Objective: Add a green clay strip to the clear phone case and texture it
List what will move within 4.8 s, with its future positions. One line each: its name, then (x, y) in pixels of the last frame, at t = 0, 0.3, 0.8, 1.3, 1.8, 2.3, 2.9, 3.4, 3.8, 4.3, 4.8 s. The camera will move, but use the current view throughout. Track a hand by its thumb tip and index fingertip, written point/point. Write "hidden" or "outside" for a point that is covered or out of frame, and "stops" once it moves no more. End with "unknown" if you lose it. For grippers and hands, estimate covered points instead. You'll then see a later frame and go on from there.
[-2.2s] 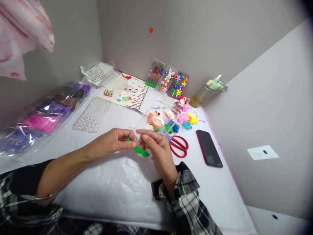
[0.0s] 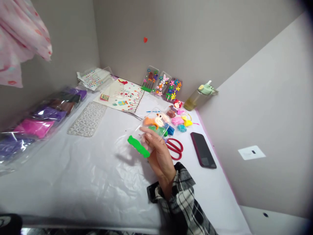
right hand: (146, 134)/(142, 129) (151, 132)/(147, 126) (151, 130)/(148, 125) (148, 131)/(146, 125) stops

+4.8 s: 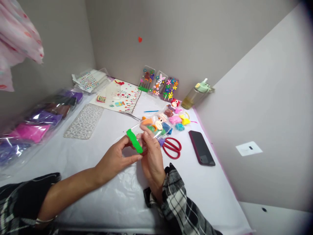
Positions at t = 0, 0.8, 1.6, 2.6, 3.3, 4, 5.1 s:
clear phone case with clay figure and green strip: (147, 133) (150, 131) (149, 131) (148, 131) (145, 132) (144, 133) (139, 135)
left hand: (143, 154)/(141, 142) (144, 152)/(143, 147) (145, 154)/(143, 144) (127, 131)/(127, 136) (127, 131)/(124, 139) (128, 138)/(125, 145) (125, 154)/(119, 158)
right hand: (143, 132)/(141, 127) (147, 129)/(144, 125) (145, 130)/(143, 126) (144, 131)/(140, 126) (140, 132)/(135, 128) (138, 134)/(133, 131) (132, 141)/(126, 140)

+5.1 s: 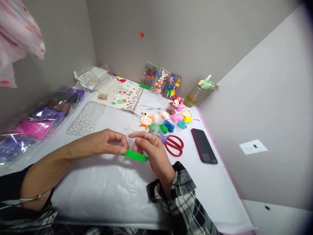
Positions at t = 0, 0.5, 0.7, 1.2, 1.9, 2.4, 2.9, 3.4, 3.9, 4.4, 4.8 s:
clear phone case with clay figure and green strip: (141, 133) (141, 132) (142, 132) (141, 132) (138, 128) (134, 120) (132, 119) (132, 119) (130, 118) (128, 117) (128, 116)
left hand: (127, 151)/(122, 155) (130, 153)/(126, 157) (131, 154)/(128, 157) (132, 156)/(128, 156) (126, 127)/(122, 133) (121, 120)/(119, 126) (120, 119)/(118, 126) (121, 119)/(119, 126) (118, 117)/(116, 123) (117, 115)/(113, 121) (116, 114)/(114, 120)
right hand: (135, 138)/(128, 137) (133, 140)/(127, 139) (134, 139)/(127, 139) (133, 139)/(128, 139) (133, 137)/(129, 135) (126, 146)/(130, 140) (127, 144)/(130, 142) (130, 140)/(131, 141) (134, 136)/(134, 140) (132, 137)/(132, 140) (134, 136)/(134, 138)

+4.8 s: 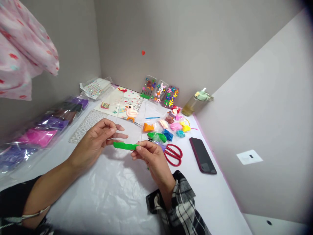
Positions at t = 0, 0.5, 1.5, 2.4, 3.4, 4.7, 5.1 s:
clear phone case with clay figure and green strip: (129, 126) (129, 126) (129, 129) (135, 132) (141, 131) stops
left hand: (118, 124)/(116, 130) (117, 125)/(115, 130) (119, 128)/(118, 132) (124, 132)/(124, 137) (130, 148)/(137, 144) (130, 149)/(138, 143) (129, 141)/(126, 126)
right hand: (135, 146)/(134, 147) (135, 148)/(134, 148) (135, 147)/(134, 151) (140, 140)/(133, 139) (146, 137)/(140, 135) stops

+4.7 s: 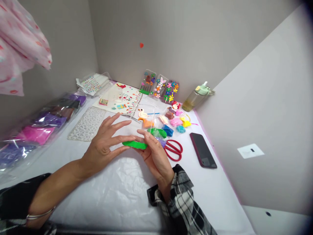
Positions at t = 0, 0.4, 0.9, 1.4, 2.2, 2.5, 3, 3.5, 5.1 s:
clear phone case with clay figure and green strip: (139, 126) (139, 124) (138, 125) (137, 126) (138, 126) (138, 125) (126, 137) (131, 167) (130, 150)
left hand: (130, 144)/(137, 139) (128, 136)/(125, 122) (131, 141)/(127, 142) (132, 145)/(129, 139) (131, 143)/(129, 136) (132, 144)/(130, 135) (117, 139)/(116, 143) (126, 138)/(128, 152) unknown
right hand: (145, 133)/(138, 131) (144, 133)/(137, 132) (142, 135)/(136, 133) (141, 135)/(134, 134) (141, 135)/(135, 133) (142, 134)/(135, 133) (137, 137)/(131, 137) (137, 144)/(130, 152) unknown

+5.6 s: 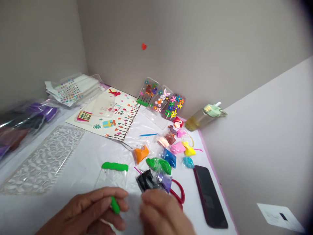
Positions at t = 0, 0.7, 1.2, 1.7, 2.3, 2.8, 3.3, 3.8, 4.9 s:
bag of green clay: (159, 165) (158, 166) (160, 169) (152, 165) (146, 183) (133, 200) (137, 199) (135, 197) (135, 220)
small piece of green clay: hidden hidden hidden (125, 179) (123, 186) (128, 193) (132, 191) (132, 189) hidden
right hand: (152, 199)/(144, 196) (157, 176)/(160, 158) (159, 174)/(160, 159) (168, 171)/(162, 169) (153, 183)/(145, 177) (136, 199)/(131, 205) (142, 207)/(134, 204) (138, 206)/(137, 202) (125, 231)/(128, 202)

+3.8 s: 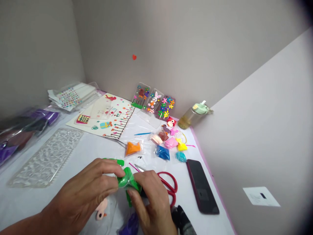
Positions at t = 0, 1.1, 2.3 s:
bag of green clay: (129, 181) (129, 200) (81, 137)
bag of black clay: (142, 178) (142, 178) (153, 191)
left hand: (109, 186)/(119, 193) (115, 194)/(119, 198) unknown
right hand: (131, 187)/(130, 184) (120, 205)/(122, 184) (161, 186)/(158, 193)

